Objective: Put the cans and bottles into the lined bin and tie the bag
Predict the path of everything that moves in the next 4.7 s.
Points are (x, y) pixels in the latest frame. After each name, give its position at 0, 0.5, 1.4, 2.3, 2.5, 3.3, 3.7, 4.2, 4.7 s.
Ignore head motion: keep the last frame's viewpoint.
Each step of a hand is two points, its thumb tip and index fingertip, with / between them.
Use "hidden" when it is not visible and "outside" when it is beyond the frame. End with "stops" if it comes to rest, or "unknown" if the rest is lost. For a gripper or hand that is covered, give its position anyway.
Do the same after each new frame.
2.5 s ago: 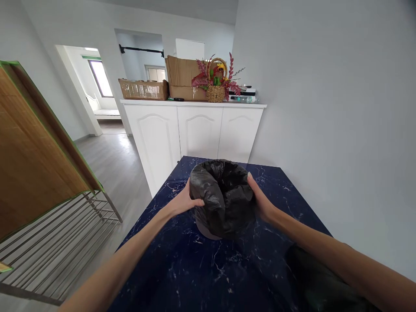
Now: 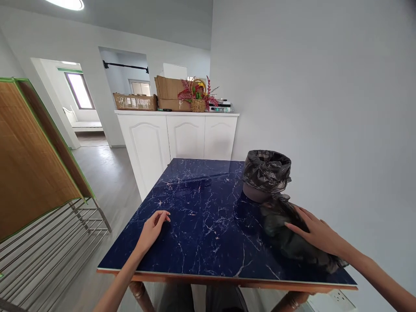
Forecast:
black plastic bag: (296, 234) (287, 233) (213, 226) (213, 220) (212, 219) (212, 223) (211, 222) (213, 232) (208, 232)
left hand: (167, 212)/(170, 215) (169, 212)/(171, 216) (178, 217)/(182, 215) (193, 213)/(196, 212) (192, 211)/(193, 211) (186, 201)/(185, 195) (192, 199)/(194, 201) (180, 210)/(181, 204) (187, 246)/(186, 253)
right hand: (288, 224)/(290, 208) (283, 224)/(282, 223) (228, 235)/(223, 232) (215, 234)/(210, 235) (213, 232)/(206, 226) (238, 262)/(227, 247) (223, 264)/(210, 245) (246, 292)/(229, 277) (209, 257)/(201, 242)

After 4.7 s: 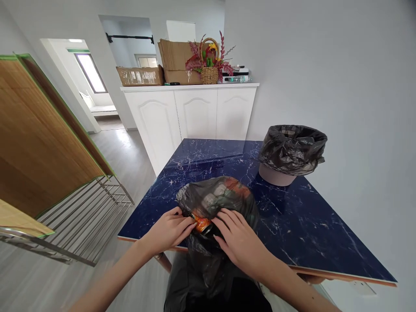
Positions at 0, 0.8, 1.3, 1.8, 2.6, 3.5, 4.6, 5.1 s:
black plastic bag: (216, 212) (226, 216) (234, 210) (235, 209) (231, 203) (231, 202) (227, 213) (225, 212)
clear plastic bottle with teal cap: hidden hidden (235, 210) (225, 190) (163, 163) stops
clear plastic bottle with teal cap: hidden hidden (240, 200) (240, 200) (240, 200) (235, 195) (148, 176) (152, 170)
left hand: (194, 225)/(194, 231) (230, 227)/(240, 208) (238, 220)/(251, 202) (239, 186)/(247, 182) (168, 144)/(164, 143) (206, 207)/(215, 204) (156, 172)/(145, 169) (162, 173)/(144, 168)
right hand: (217, 236)/(209, 221) (245, 245)/(250, 212) (262, 235)/(264, 209) (260, 231)/(263, 207) (265, 230)/(265, 210) (245, 203)/(248, 198) (222, 223)/(218, 204) (203, 212)/(206, 192)

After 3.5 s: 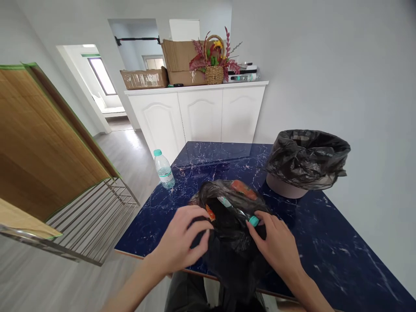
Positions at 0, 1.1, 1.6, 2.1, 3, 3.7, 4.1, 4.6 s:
black plastic bag: (233, 227) (229, 232) (228, 231) (230, 236) (230, 243) (233, 242) (233, 239) (228, 266)
clear plastic bottle with teal cap: (239, 211) (146, 186) (151, 179) stops
orange soda can: hidden hidden hidden hidden (131, 204) (146, 202) stops
orange soda can: hidden hidden hidden hidden hidden (232, 204) (236, 205) (236, 243)
left hand: (204, 231)/(214, 229) (154, 183)/(144, 178) (161, 182)/(144, 177) (201, 247)/(207, 240) (147, 205)/(132, 201) (160, 208)/(135, 200) (219, 275)/(232, 264) (229, 253)/(237, 221)
right hand: (250, 222)/(254, 215) (224, 244)/(220, 220) (203, 230)/(206, 207) unknown

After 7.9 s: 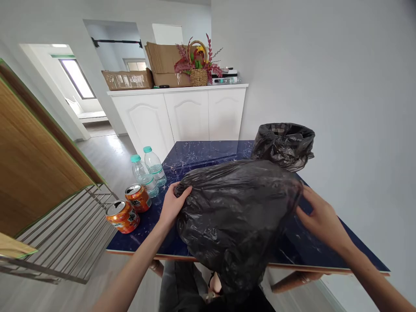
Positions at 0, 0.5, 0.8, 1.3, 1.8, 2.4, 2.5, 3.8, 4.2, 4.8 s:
black plastic bag: (235, 218) (216, 218) (213, 213) (217, 218) (221, 229) (243, 212) (246, 214) (245, 222) (246, 219) (247, 214)
left hand: (192, 186)/(185, 183) (197, 216)/(197, 198) (194, 212)/(194, 196) (188, 221)/(188, 203) (183, 252)/(189, 224) (185, 226)/(189, 211) (190, 227)/(197, 210) (211, 228)/(225, 216) (250, 240)/(255, 215) (230, 240)/(238, 215)
right hand: (291, 200)/(285, 186) (226, 295)/(209, 245) (255, 262)/(223, 238) (239, 275)/(225, 237) (287, 282)/(246, 257) (229, 219)/(211, 198) (216, 225)/(201, 204) (231, 220)/(228, 213) (255, 205)/(264, 187) (247, 265)/(234, 226)

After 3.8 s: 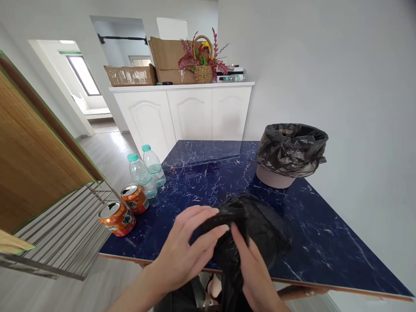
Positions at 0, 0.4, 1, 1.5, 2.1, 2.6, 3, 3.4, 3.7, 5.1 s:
black plastic bag: (248, 232) (249, 227) (250, 221) (266, 229) (261, 215) (263, 218) (265, 211) (294, 212) (293, 211) (298, 212)
left hand: (209, 238)/(226, 227) (253, 252)/(258, 223) (230, 250)/(240, 222) (240, 211)/(236, 215) (251, 222)/(260, 200) (243, 222)/(250, 200) (213, 221)/(216, 202) (214, 222)/(216, 205) (215, 223)/(217, 206) (187, 241)/(193, 219)
right hand: (232, 228)/(229, 219) (259, 213)/(270, 193) (248, 280)/(235, 235) (290, 234)/(285, 222) (252, 229)/(253, 206) (254, 237)/(253, 214) (270, 238)/(270, 218) (314, 231)/(310, 224) (295, 216)/(297, 202) (279, 242)/(278, 218)

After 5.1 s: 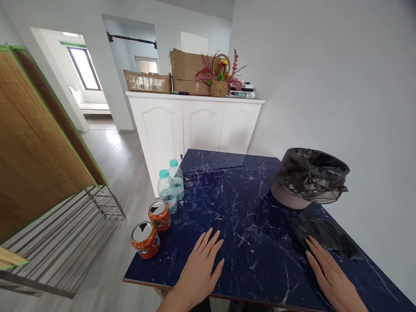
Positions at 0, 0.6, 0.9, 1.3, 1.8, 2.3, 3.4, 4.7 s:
small bin with black liner: (307, 178) (307, 178) (303, 176) (289, 181) (263, 196) (260, 194) stops
clear plastic bottle with teal cap: (177, 180) (177, 180) (177, 180) (177, 180) (177, 180) (177, 180) (254, 154) hidden
left hand: (222, 262)/(228, 239) (219, 265)/(227, 243) (221, 263)/(227, 244) (220, 262)/(225, 244) (219, 266)/(225, 250) (203, 217)/(203, 207) (284, 133)/(266, 121) unknown
right hand: (309, 266)/(305, 239) (323, 233)/(323, 214) (316, 171)/(320, 166) (303, 177)/(301, 175) (291, 215)/(300, 183) (289, 247)/(280, 236) (286, 247)/(277, 245) (282, 249)/(273, 245)

